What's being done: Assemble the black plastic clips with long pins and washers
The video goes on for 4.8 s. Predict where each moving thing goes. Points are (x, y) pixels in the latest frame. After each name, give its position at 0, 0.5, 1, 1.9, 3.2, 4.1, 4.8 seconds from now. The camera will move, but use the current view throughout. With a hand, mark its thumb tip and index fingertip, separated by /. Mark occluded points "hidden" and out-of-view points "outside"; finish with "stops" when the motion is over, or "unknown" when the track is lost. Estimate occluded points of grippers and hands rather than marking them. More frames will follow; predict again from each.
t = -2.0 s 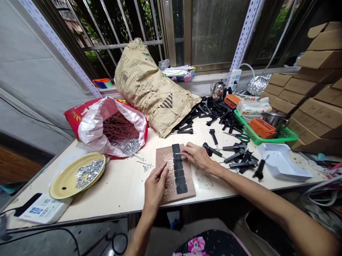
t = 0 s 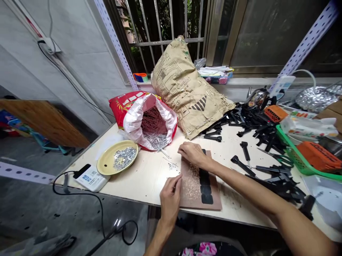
long metal pin: hidden (199, 135) (202, 136) (182, 162) (185, 165) (195, 166) (204, 167)
left hand: (180, 181)/(182, 176) (175, 154)/(176, 153) (165, 165)/(167, 164) (164, 162)/(165, 165) (183, 163)/(182, 162) (196, 166)/(193, 164) (194, 165)/(191, 160)
right hand: (178, 153)/(180, 154) (203, 137)/(205, 137) (206, 138)/(204, 137) (186, 164)/(181, 162) (191, 166)/(191, 167) (200, 169)/(199, 170) (210, 165)/(210, 169)

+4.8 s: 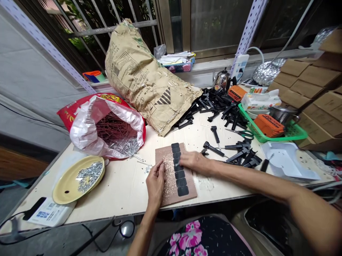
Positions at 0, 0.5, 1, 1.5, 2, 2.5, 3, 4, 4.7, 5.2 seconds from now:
long metal pin: (177, 164) (176, 167) (176, 170) (201, 157) hidden hidden hidden hidden hidden hidden
long metal pin: hidden hidden hidden hidden (172, 132) (168, 135) (154, 169) (165, 167) (176, 152) hidden
left hand: (165, 166)/(163, 160) (163, 167)/(162, 161) (163, 166)/(161, 160) (161, 167)/(160, 161) (136, 176)/(138, 173) (141, 174)/(143, 173) (150, 170)/(152, 169) (161, 169)/(162, 166) (166, 169)/(162, 160) (163, 172)/(159, 165)

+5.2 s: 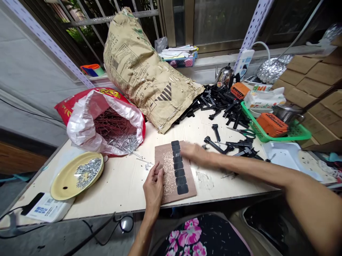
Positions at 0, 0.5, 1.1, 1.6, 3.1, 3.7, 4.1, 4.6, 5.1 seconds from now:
black plastic clip: (216, 132) (216, 132) (216, 132) (216, 132) (216, 132) (216, 132) (216, 132) (210, 125) (218, 117)
left hand: (163, 169)/(158, 162) (162, 169)/(157, 162) (161, 171)/(157, 163) (202, 164)/(207, 162) (199, 165)/(211, 167) (278, 250)/(287, 238) (271, 237)/(278, 228) (202, 185)/(201, 177) (198, 183)/(197, 175)

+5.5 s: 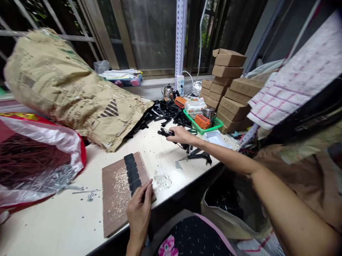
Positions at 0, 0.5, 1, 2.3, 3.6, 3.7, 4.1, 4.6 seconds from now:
black plastic clip: hidden (190, 140) (190, 140) (190, 140) (227, 169) hidden hidden hidden
left hand: (152, 188)/(152, 182) (153, 188)/(153, 182) (153, 191)/(153, 184) (154, 191)/(153, 184) (152, 193)/(153, 185) (152, 194)/(154, 186) (146, 193)/(151, 187) (138, 149)/(139, 146)
right hand: (170, 139)/(173, 139) (212, 164)/(206, 155) (192, 152)/(185, 148) (207, 153)/(205, 143) (233, 176)/(226, 168) (243, 186)/(235, 173) (176, 171)/(172, 169) (172, 120)/(176, 116)

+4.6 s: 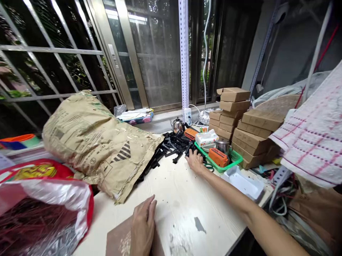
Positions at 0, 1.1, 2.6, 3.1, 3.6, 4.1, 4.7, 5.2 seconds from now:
bunch of black plastic clips: hidden hidden (140, 196) (143, 192) (129, 203) (113, 226) outside outside
left hand: (154, 204)/(154, 197) (151, 198)/(149, 192) (144, 190)/(142, 191) (151, 188)/(149, 183) (141, 196)/(138, 191) (130, 221)/(130, 215) outside outside
right hand: (187, 157)/(190, 151) (167, 161)/(167, 155) (168, 170)/(166, 173) (154, 176)/(151, 178) (166, 182)/(164, 179) (132, 235)/(125, 219) outside outside

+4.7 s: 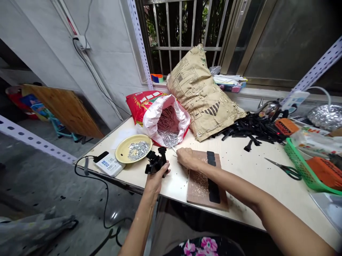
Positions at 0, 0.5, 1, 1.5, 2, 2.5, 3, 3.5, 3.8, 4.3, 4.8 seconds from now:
bunch of black plastic clips: (157, 161) (164, 162) (157, 160) (162, 158) (158, 157) (157, 156) (152, 159) (154, 157) (161, 156) (164, 155) (166, 154)
left hand: (169, 164)/(164, 160) (174, 164)/(169, 156) (167, 162)/(161, 155) (169, 162)/(165, 155) (168, 161)/(164, 155) (167, 163)/(162, 159) (163, 163)/(158, 156) (164, 163)/(159, 159) (166, 164)/(163, 157) (169, 163)/(166, 157) (169, 161)/(167, 155)
right hand: (180, 156)/(179, 156) (175, 142)/(174, 135) (178, 153)/(179, 153) (177, 138)/(176, 139) (173, 144)/(174, 141) (177, 142)/(175, 143) (174, 138)/(174, 138) (179, 132)/(179, 134) (174, 139)/(175, 140) (175, 144)/(175, 142) (171, 142)/(172, 144)

